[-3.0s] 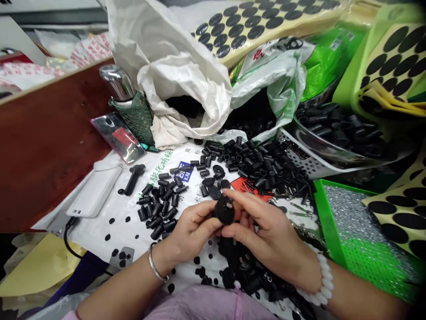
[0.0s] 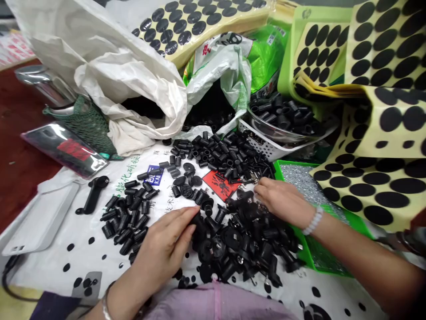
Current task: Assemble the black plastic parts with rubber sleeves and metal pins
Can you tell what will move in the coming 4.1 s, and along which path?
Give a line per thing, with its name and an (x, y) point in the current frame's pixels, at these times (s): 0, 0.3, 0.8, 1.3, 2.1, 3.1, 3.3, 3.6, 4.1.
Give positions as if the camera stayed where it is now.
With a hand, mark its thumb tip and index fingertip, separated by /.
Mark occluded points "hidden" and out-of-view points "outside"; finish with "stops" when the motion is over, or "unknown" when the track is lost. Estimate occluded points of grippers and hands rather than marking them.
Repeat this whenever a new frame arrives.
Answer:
black plastic disc: hidden hidden hidden (208, 189) (210, 202) (215, 215) (213, 214) (217, 215) (216, 217)
thin metal pin: hidden (250, 183) (248, 183) (225, 188) hidden hidden hidden hidden hidden
left hand: (190, 228)/(199, 209) (222, 230)/(230, 206) (198, 184)/(195, 177) (211, 196)/(209, 180) (207, 209)/(213, 193) (211, 222)/(224, 204) (209, 216)/(223, 201) (210, 218)/(219, 201) (205, 219)/(214, 205)
right hand: (256, 194)/(260, 199) (257, 188)/(254, 185) (257, 188)/(253, 186) (238, 192)/(234, 188) (226, 213)/(215, 215) (226, 214)/(221, 213) (221, 228)/(212, 202) (221, 222)/(209, 199) (220, 225)/(207, 205)

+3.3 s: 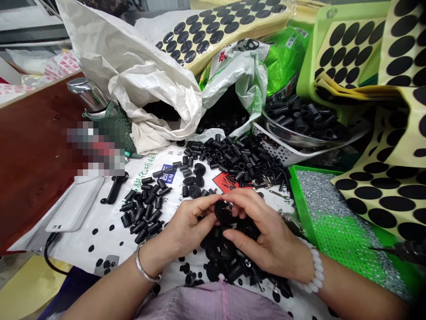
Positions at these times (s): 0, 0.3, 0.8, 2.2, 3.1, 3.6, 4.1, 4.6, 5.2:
black plastic disc: (223, 212) (227, 214) (226, 216) (220, 217) (236, 213) (217, 236) (211, 246) (210, 239) (212, 230)
black cylindrical sleeve: hidden hidden hidden hidden hidden (186, 229) (200, 242) (203, 239) (205, 232)
left hand: (219, 214)/(233, 201) (220, 217)/(230, 201) (215, 218)/(224, 205) (210, 211)/(222, 209) (168, 228)/(168, 217) (187, 233)/(195, 220) (200, 245)/(213, 240) (204, 241)/(214, 244) (204, 231)/(215, 231)
right hand: (231, 226)/(223, 201) (230, 222)/(220, 198) (230, 224)/(217, 204) (223, 228)/(215, 201) (246, 217)/(240, 208) (232, 239)/(219, 233) (228, 245)/(209, 249) (224, 237)/(212, 238) (215, 240)/(210, 218)

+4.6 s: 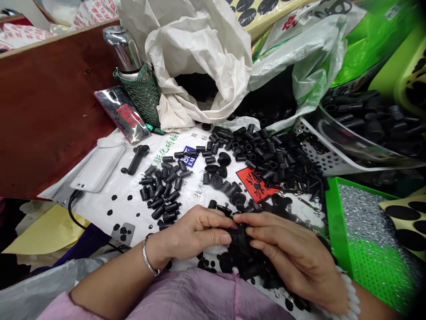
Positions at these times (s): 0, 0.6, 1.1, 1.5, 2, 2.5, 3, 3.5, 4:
black plastic disc: (242, 236) (246, 229) (248, 219) hidden hidden hidden hidden hidden hidden
black cylindrical sleeve: (233, 235) (236, 228) (239, 220) hidden hidden hidden hidden hidden hidden
black plastic disc: hidden hidden hidden hidden (219, 177) (231, 181) (249, 207) (249, 215) (252, 215)
thin metal pin: hidden hidden hidden hidden hidden (302, 191) (257, 209) (258, 216) (257, 216)
left hand: (238, 238)/(244, 243) (236, 227)/(246, 229) (236, 220)/(247, 219) (257, 227)/(267, 217) (221, 183)/(224, 172) (235, 185)/(234, 174) (251, 216)/(255, 195) (252, 216)/(254, 203) (254, 216)/(256, 227)
right hand: (258, 238)/(247, 238) (250, 240)/(245, 215) (251, 226)/(246, 213) (317, 199)/(319, 208) (316, 200)/(318, 210) (315, 201)/(308, 194) (275, 218)/(262, 219) (264, 220)/(257, 219) (262, 221)/(259, 229)

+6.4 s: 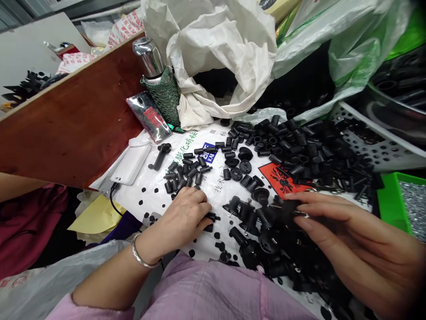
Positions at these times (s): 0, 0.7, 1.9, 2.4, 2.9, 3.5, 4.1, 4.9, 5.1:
black plastic disc: (288, 213) (268, 243) (274, 248) (266, 223) (270, 223) (261, 217) (268, 235) (265, 249) (273, 245)
thin metal pin: (300, 213) (256, 231) hidden (275, 224) (277, 220) hidden hidden hidden hidden
black cylindrical sleeve: (210, 217) (237, 224) (261, 239) (253, 219) (258, 226) (251, 214) (257, 231) (260, 236) (260, 238)
left hand: (213, 218)/(212, 214) (237, 229)/(245, 219) (264, 235)/(271, 239) (254, 229)/(263, 215) (263, 234)/(263, 233) (256, 221)/(262, 217) (267, 238)/(269, 244) (269, 253)/(253, 267) (268, 246)/(261, 257)
right hand: (302, 227)/(298, 216) (286, 250)/(278, 251) (297, 252)/(282, 253) (284, 227)/(276, 226) (279, 219)/(273, 222) (276, 226)/(261, 202) (298, 244)/(268, 216) (304, 273)/(260, 242) (282, 252)/(263, 224)

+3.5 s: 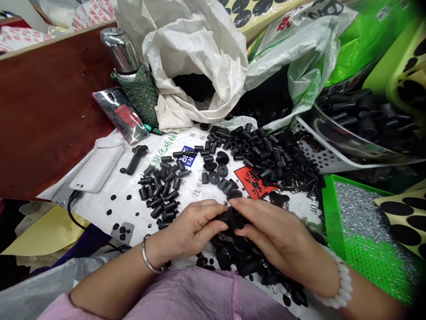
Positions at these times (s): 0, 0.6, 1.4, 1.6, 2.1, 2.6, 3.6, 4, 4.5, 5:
black plastic disc: (232, 220) (237, 238) (234, 253) (241, 247) (242, 215) (243, 215) (245, 215) (248, 223) (236, 194) (240, 194)
black cylindrical sleeve: (223, 219) (228, 236) (230, 240) (230, 241) (231, 213) (231, 214) (233, 216) (237, 223) (235, 217) (234, 209)
left hand: (228, 225)/(234, 220) (236, 242)/(239, 246) (236, 257)/(223, 271) (237, 249)/(231, 260) (235, 218)/(240, 217) (240, 243)/(232, 256) (237, 221)/(244, 215) (239, 227)/(244, 224) (233, 206)/(239, 193) (229, 224)/(231, 188)
right hand: (245, 228)/(232, 206) (262, 244)/(237, 220) (265, 270)/(230, 246) (249, 253)/(233, 228) (246, 233)/(244, 201) (263, 244)/(234, 228) (246, 230)/(241, 201) (250, 236)/(240, 204) (254, 218)/(249, 181) (239, 210)/(231, 201)

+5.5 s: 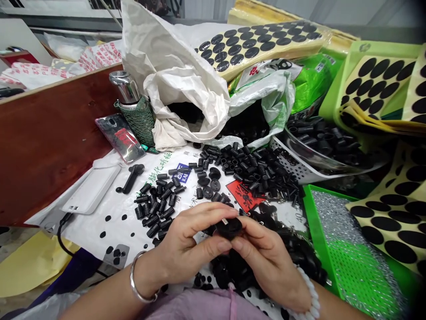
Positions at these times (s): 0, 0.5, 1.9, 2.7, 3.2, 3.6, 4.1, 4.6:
black plastic disc: (228, 227) (224, 226) (222, 238) (227, 224) (218, 220) (221, 221) (221, 215) (222, 210)
thin metal pin: (225, 221) (222, 225) (219, 237) hidden hidden hidden hidden hidden
black cylindrical sleeve: hidden hidden hidden (238, 231) (231, 226) (231, 225) (228, 223) (230, 219)
left hand: (227, 242)/(240, 215) (227, 240)/(231, 210) (217, 245)/(231, 221) (218, 222)/(232, 211) (214, 212)/(222, 203) (216, 217)/(225, 206) (217, 220)/(222, 203) (216, 224)/(223, 200)
right hand: (233, 240)/(222, 232) (234, 238)/(229, 222) (226, 251)/(227, 231) (240, 240)/(237, 221) (232, 234)/(227, 214) (236, 224)/(237, 244) (232, 219)/(227, 235) (232, 222)/(223, 218)

